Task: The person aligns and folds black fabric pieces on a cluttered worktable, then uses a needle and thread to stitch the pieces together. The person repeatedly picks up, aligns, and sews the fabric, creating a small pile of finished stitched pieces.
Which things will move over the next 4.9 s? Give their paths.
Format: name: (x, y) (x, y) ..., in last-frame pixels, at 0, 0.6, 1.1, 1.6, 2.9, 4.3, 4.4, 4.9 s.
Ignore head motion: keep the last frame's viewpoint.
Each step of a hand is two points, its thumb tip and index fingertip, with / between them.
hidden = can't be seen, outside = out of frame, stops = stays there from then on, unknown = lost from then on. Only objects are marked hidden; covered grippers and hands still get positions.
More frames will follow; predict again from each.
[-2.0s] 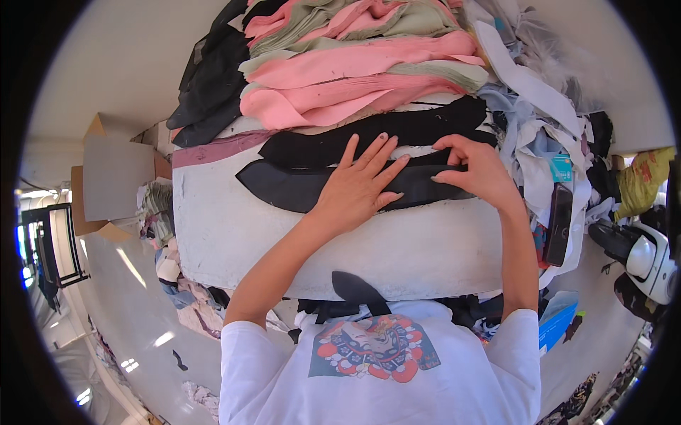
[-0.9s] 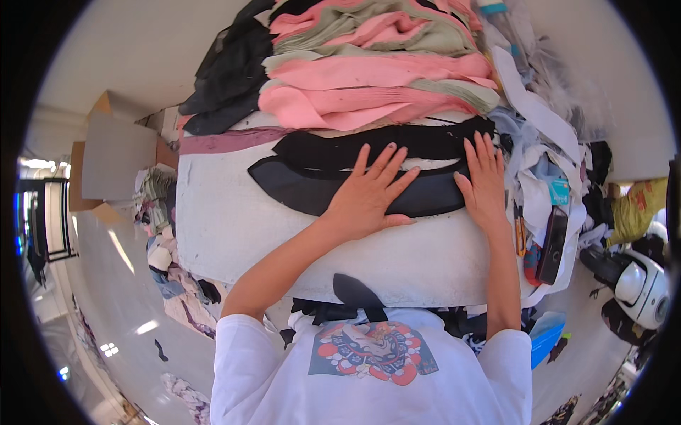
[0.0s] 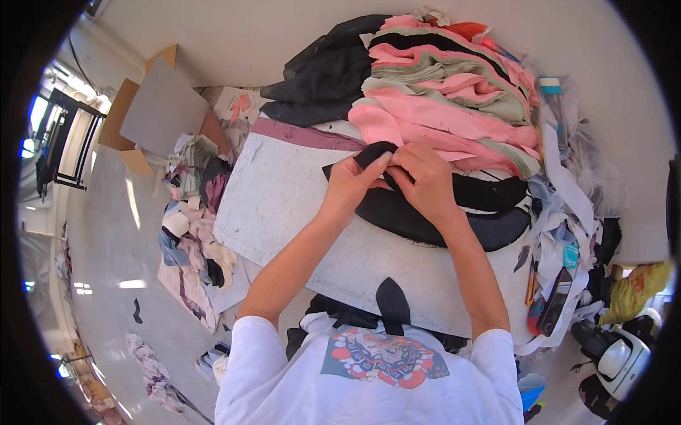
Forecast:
curved black fabric piece: (460, 189) (472, 187) (414, 230) (408, 220) (438, 230) (425, 220) stops
left hand: (380, 154)/(388, 154) (401, 146)/(397, 139) (333, 187)/(332, 190) (331, 175)/(321, 163) (422, 244)/(435, 202) (373, 218)/(371, 175) (372, 217)/(372, 173) (364, 269)/(360, 268)
right hand: (396, 166)/(393, 157) (550, 216)/(553, 204) (481, 256)/(482, 243) (472, 236)/(475, 221) (514, 230)/(523, 212) (493, 237)/(512, 209) (493, 235)/(513, 209) (400, 312)/(411, 306)

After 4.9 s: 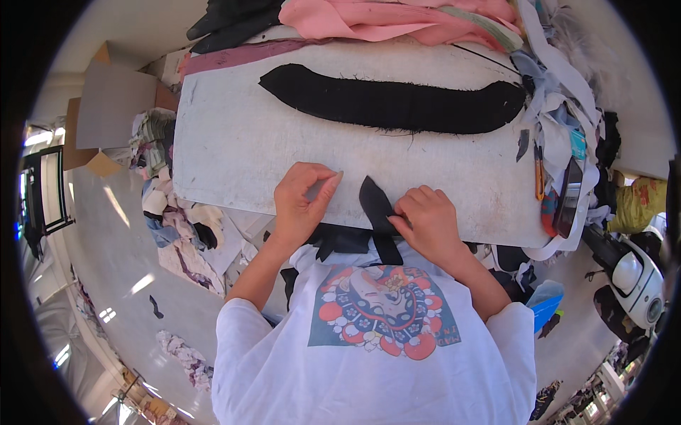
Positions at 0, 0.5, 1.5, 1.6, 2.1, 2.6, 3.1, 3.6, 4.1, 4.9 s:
sheer dark interfacing strip: (380, 217) (425, 160) (406, 177) (402, 185) (392, 185) (387, 195) (497, 221) (528, 168) (452, 128) (381, 123)
sheer dark interfacing strip: (380, 217) (422, 157) (406, 177) (402, 185) (393, 185) (372, 193) (350, 197) (338, 204) stops
left hand: (336, 179)/(331, 178) (412, 238)/(404, 171) (342, 157)/(345, 148) (349, 161)/(348, 150) (344, 158)/(340, 156) (333, 163)/(332, 160) (263, 178)/(259, 181) (386, 147)/(392, 86) (475, 93)/(469, 79) (275, 85)/(273, 93)
right hand: (392, 222)/(403, 213) (407, 181)/(419, 175) (476, 205)/(481, 179) (440, 193)/(444, 164) (378, 152)/(372, 155) (359, 173)/(358, 160) (593, 223)/(587, 203) (546, 153)/(536, 128) (480, 154)/(469, 109) (467, 134)/(463, 109)

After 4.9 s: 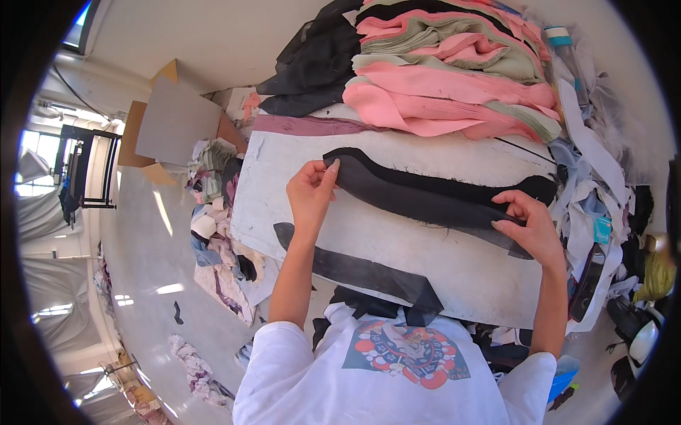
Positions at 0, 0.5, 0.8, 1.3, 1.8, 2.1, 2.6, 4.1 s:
sheer dark interfacing strip: (426, 207) (426, 200) (435, 202) (455, 205) (460, 205) (472, 202) stops
left hand: (336, 163)/(334, 169) (340, 162)/(329, 147) (381, 174)/(377, 143) (448, 211)/(452, 170) (446, 214)/(451, 169) (443, 213)/(450, 170) (438, 207)/(444, 166) (414, 118)/(423, 104)
right hand: (498, 228)/(497, 204) (495, 210)/(498, 188) (496, 211)/(499, 183) (515, 213)/(518, 182) (540, 206)/(546, 182) (480, 223)/(503, 180) (505, 203)/(531, 174) (463, 398)/(461, 397)

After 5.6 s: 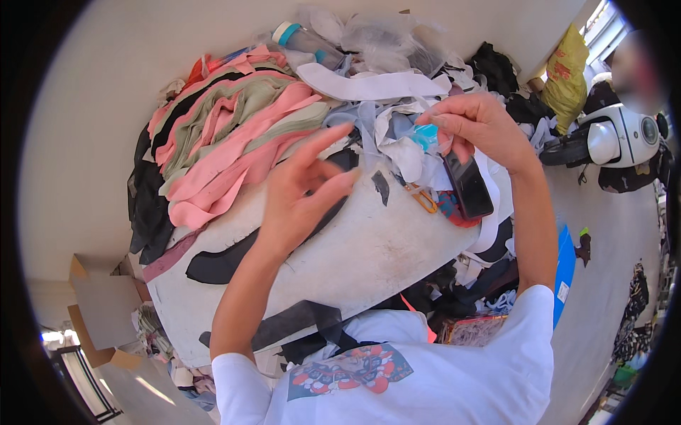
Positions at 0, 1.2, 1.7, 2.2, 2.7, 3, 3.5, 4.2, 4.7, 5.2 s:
curved black fabric piece: (243, 250) (243, 250) (243, 250) (243, 250) (243, 250) (243, 250) (243, 250) (298, 216) (298, 217) (276, 226)
sheer dark interfacing strip: (236, 262) (236, 262) (236, 262) (236, 262) (236, 262) (236, 262) (236, 262) (302, 226) (300, 228) (290, 236)
thin grey fabric tie: (417, 127) (345, 152) (345, 145) (331, 165) (349, 145) (335, 156) (321, 108) (344, 135) (354, 201) (354, 195)
left hand: (354, 177)/(349, 137) (313, 165)/(296, 172) (331, 147)/(320, 130) (304, 144)/(305, 140) (315, 137)/(319, 123) (332, 168)/(311, 159) (294, 117)/(281, 118) (352, 180)/(336, 167) (346, 174)/(344, 157) (333, 138)/(323, 143)
right hand: (435, 118)/(423, 126) (362, 144)/(357, 156) (361, 138)/(354, 144) (413, 217)/(408, 204) (366, 163)/(356, 170) (352, 140)/(352, 148) (348, 103)/(349, 111) (354, 138)/(363, 149) (351, 201)/(361, 204) (356, 202)/(365, 204)

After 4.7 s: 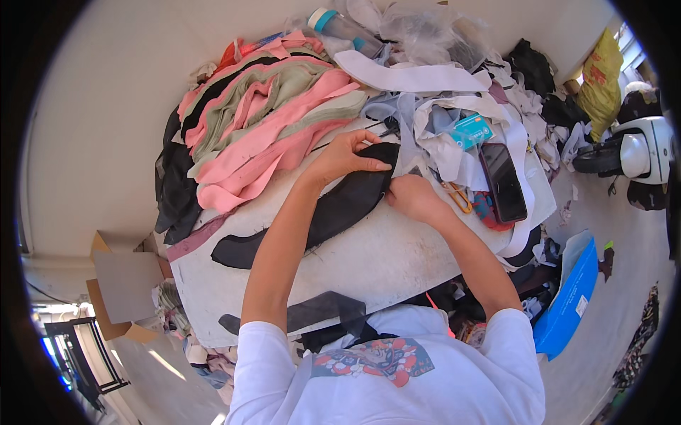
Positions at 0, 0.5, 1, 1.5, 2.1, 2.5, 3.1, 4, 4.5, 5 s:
curved black fabric piece: (332, 210) (311, 217) stops
thin grey fabric tie: (387, 193) (388, 187) (385, 209) (372, 164) (372, 175) (376, 172) (373, 164) (367, 175) (367, 181) (383, 182)
left hand: (382, 167)/(380, 149) (369, 129)/(358, 132) (319, 163)/(318, 161) (362, 165)/(362, 167) (363, 166)/(370, 173) (365, 166)/(370, 172) (366, 162)/(373, 169) (361, 176)/(365, 171) (347, 182)/(343, 178) (380, 165)/(375, 180)
right hand: (385, 194)/(394, 198) (389, 195)/(398, 197) (391, 215)/(399, 218) (379, 171)/(394, 176) (375, 169)/(377, 164) (382, 167)/(382, 164) (377, 168)/(377, 166) (377, 169)/(368, 157) (403, 191)/(404, 189) (397, 192)/(401, 190)

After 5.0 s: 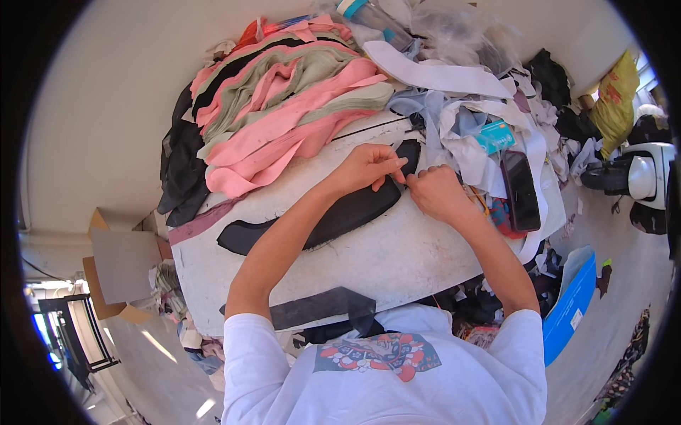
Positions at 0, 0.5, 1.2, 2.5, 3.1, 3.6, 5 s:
thin grey fabric tie: (402, 178) (403, 170) (395, 187) (386, 172) (380, 170) (389, 175) (389, 175)
left hand: (402, 162)/(395, 176) (398, 185)/(397, 181) (388, 179)/(387, 174) (377, 172)/(379, 170) (368, 202)/(360, 171) (291, 232)/(282, 201) (289, 220)/(297, 210)
right hand: (414, 189)/(418, 188) (405, 185)/(405, 183) (412, 202)/(414, 201) (408, 165)/(409, 163) (397, 174)/(388, 158) (444, 156)/(445, 150) (308, 207)/(323, 206)

